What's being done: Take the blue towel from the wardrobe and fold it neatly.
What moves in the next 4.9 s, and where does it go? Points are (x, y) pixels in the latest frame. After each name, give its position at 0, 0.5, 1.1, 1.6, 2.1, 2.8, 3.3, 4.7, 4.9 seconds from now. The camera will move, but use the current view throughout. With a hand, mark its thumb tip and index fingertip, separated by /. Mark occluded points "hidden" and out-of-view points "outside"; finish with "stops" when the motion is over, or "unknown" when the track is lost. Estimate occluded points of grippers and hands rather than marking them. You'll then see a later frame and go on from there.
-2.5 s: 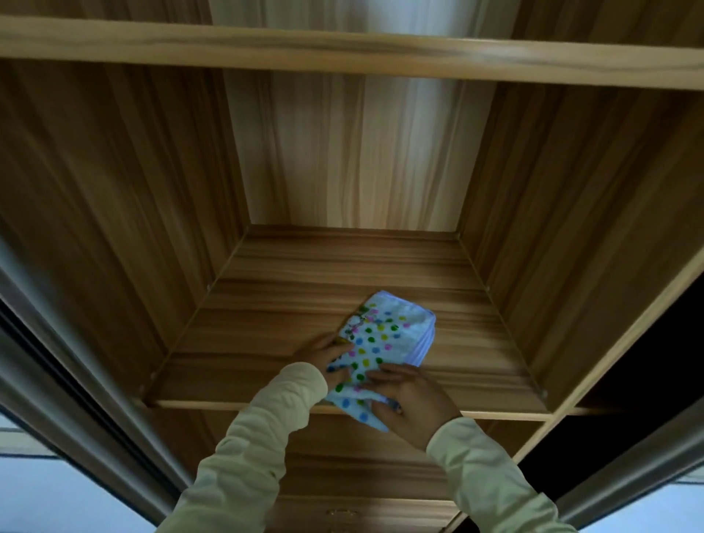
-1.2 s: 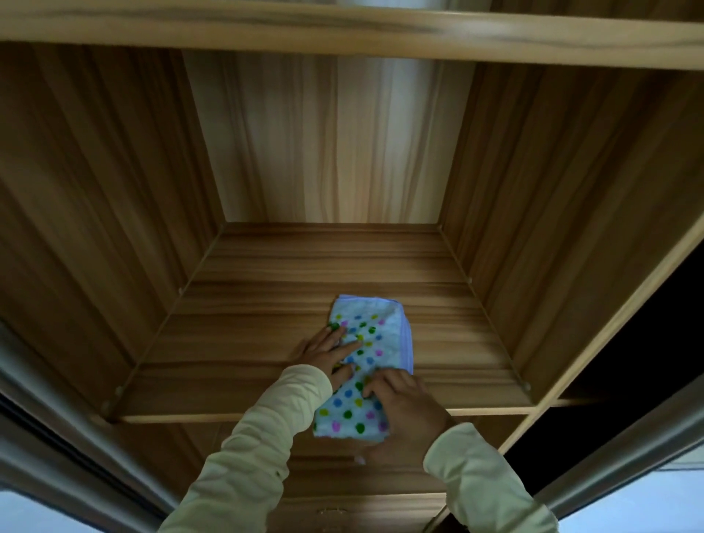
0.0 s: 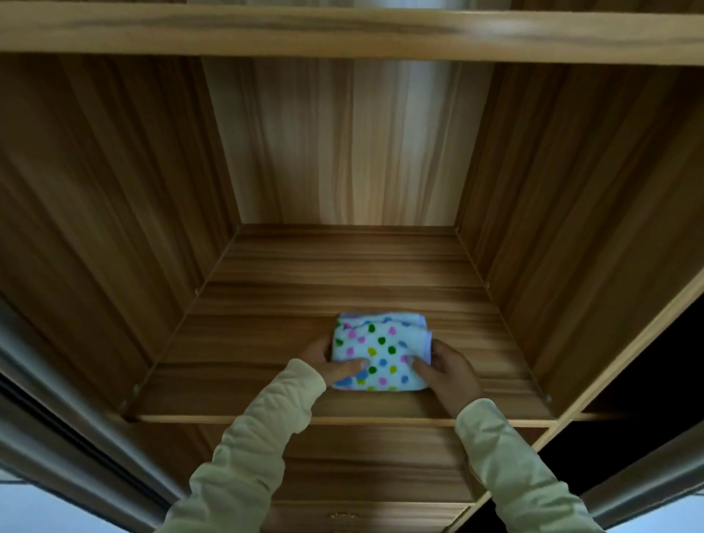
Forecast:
blue polka-dot towel: (381, 353) (374, 343) (373, 347) (371, 348) (383, 371) (376, 365) (380, 348) (378, 373) (376, 372)
left hand: (364, 360)/(354, 341) (348, 332)/(336, 334) (364, 333)/(364, 310) (358, 325)/(352, 308) (365, 340)/(357, 336) (356, 317)/(349, 316) (357, 365)/(364, 342) (363, 339)/(361, 318) (362, 342)/(353, 322)
right hand: (406, 362)/(406, 347) (397, 333)/(406, 332) (380, 336)/(383, 313) (381, 337)/(389, 313) (399, 350)/(414, 333) (396, 348)/(408, 331) (421, 364)/(406, 345) (390, 363)/(396, 330) (396, 360)/(402, 335)

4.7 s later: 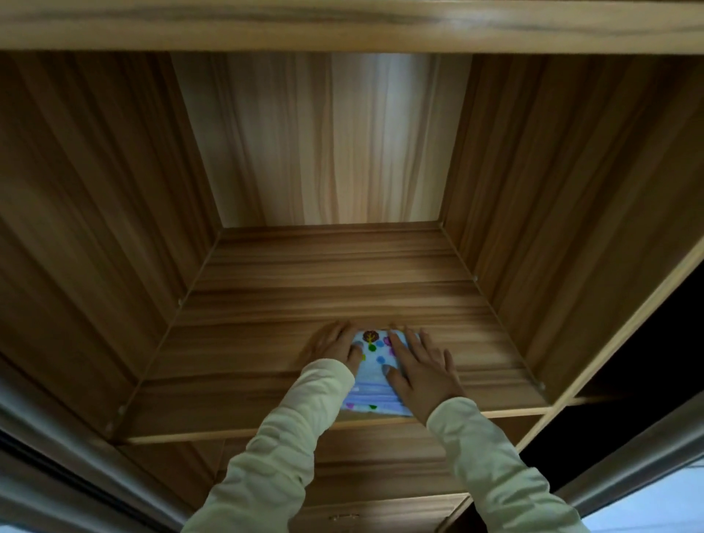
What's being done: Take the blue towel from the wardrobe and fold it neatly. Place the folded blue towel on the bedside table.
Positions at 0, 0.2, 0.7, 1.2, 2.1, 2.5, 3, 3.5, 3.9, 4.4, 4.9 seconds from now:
blue polka-dot towel: (374, 373) (372, 372) (431, 350) (491, 382) outside outside outside outside outside outside hidden
left hand: (357, 340)/(353, 318) (356, 342)/(345, 323) (428, 381)/(443, 353) (458, 329)/(471, 360) outside outside outside outside outside outside outside
right hand: (386, 362)/(390, 328) (393, 360)/(396, 333) (449, 324)/(420, 348) (526, 394)/(494, 371) outside unknown

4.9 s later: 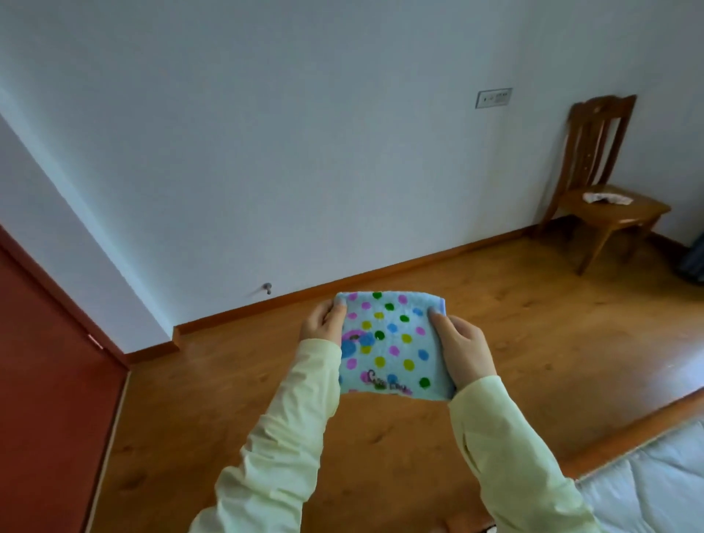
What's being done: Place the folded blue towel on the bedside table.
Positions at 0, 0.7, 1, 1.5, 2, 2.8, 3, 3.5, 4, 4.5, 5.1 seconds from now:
blue polka-dot towel: (392, 344) (473, 204) (516, 189) (568, 165) (649, 159) outside outside outside outside outside outside
left hand: (340, 295)/(345, 302) (444, 176)/(445, 175) (492, 161)/(494, 162) (558, 140)/(564, 140) (641, 136)/(645, 137) outside outside outside outside outside outside
right hand: (429, 310)/(417, 326) (505, 184)/(496, 191) (547, 171)/(537, 178) (599, 155)/(587, 157) (687, 149)/(670, 153) outside outside outside outside outside outside

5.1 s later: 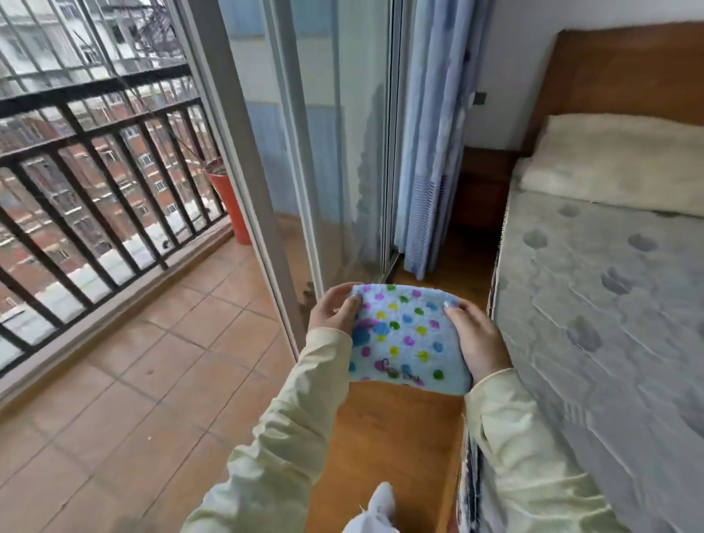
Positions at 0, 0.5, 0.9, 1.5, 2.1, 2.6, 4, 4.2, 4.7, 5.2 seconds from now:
blue polka-dot towel: (406, 337) (434, 217) (457, 182) (481, 133) (514, 103) (522, 97) (508, 91) (501, 99) (484, 134) (476, 152)
left hand: (356, 292)/(357, 284) (402, 194)/(403, 193) (429, 165)/(434, 163) (463, 128)/(468, 136) (497, 104)/(497, 112) (506, 98)/(503, 106) (496, 92)/(493, 95) (491, 99)/(486, 102) (474, 134)/(471, 136) (469, 152)/(465, 153)
right hand: (443, 303)/(437, 306) (467, 205)/(461, 205) (488, 175)/(482, 176) (503, 129)/(499, 134) (535, 98)/(528, 104) (538, 91)/(534, 98) (516, 92)/(516, 94) (509, 101)/(511, 104) (492, 137)/(494, 137) (483, 153)/(487, 154)

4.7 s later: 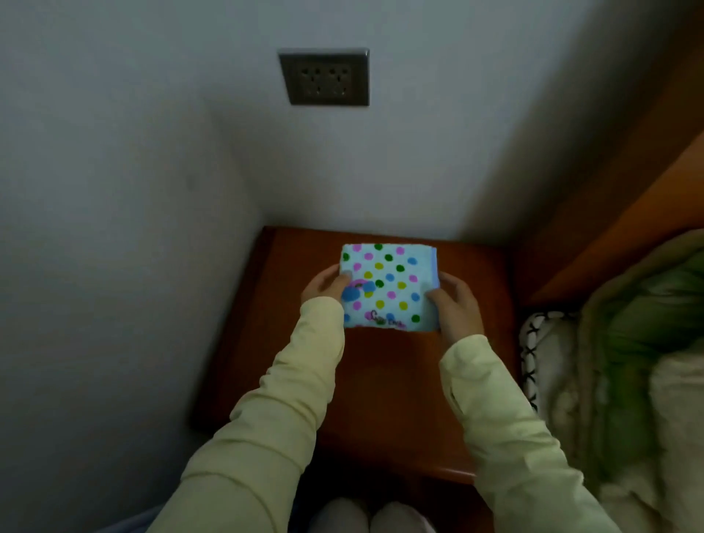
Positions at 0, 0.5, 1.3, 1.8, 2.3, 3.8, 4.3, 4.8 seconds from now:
blue polka-dot towel: (389, 287) (376, 294) (388, 294) (388, 294) (388, 294) hidden hidden hidden
left hand: (350, 273)/(342, 267) (352, 289)/(342, 282) (347, 219)/(341, 205) unknown
right hand: (427, 291)/(435, 273) (401, 296)/(415, 282) (451, 234)/(447, 216) unknown

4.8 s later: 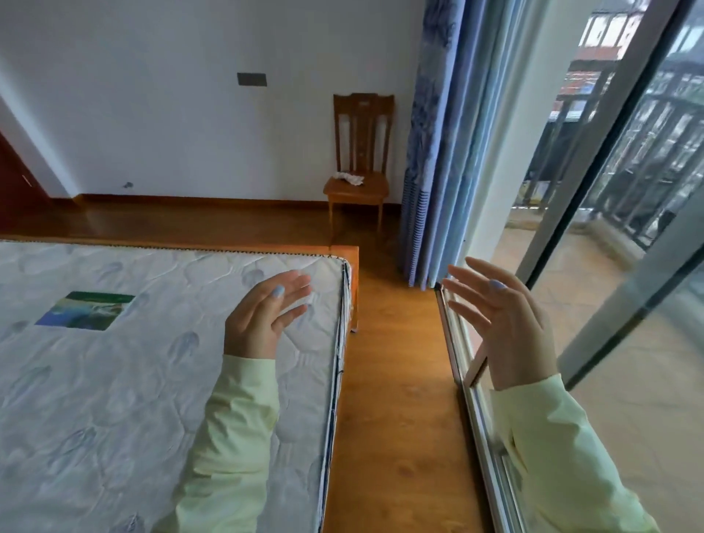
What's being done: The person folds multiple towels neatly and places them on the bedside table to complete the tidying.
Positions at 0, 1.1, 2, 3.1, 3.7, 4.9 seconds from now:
left hand: (283, 291)/(303, 277) (365, 134)/(374, 131) (369, 95)/(367, 100) (302, 86)/(302, 86) (250, 75)/(251, 73) (120, 75)/(118, 76)
right hand: (491, 280)/(465, 260) (454, 129)/(444, 124) (423, 82)/(417, 86) (343, 74)/(337, 74) (280, 62)/(275, 61) (147, 65)/(143, 64)

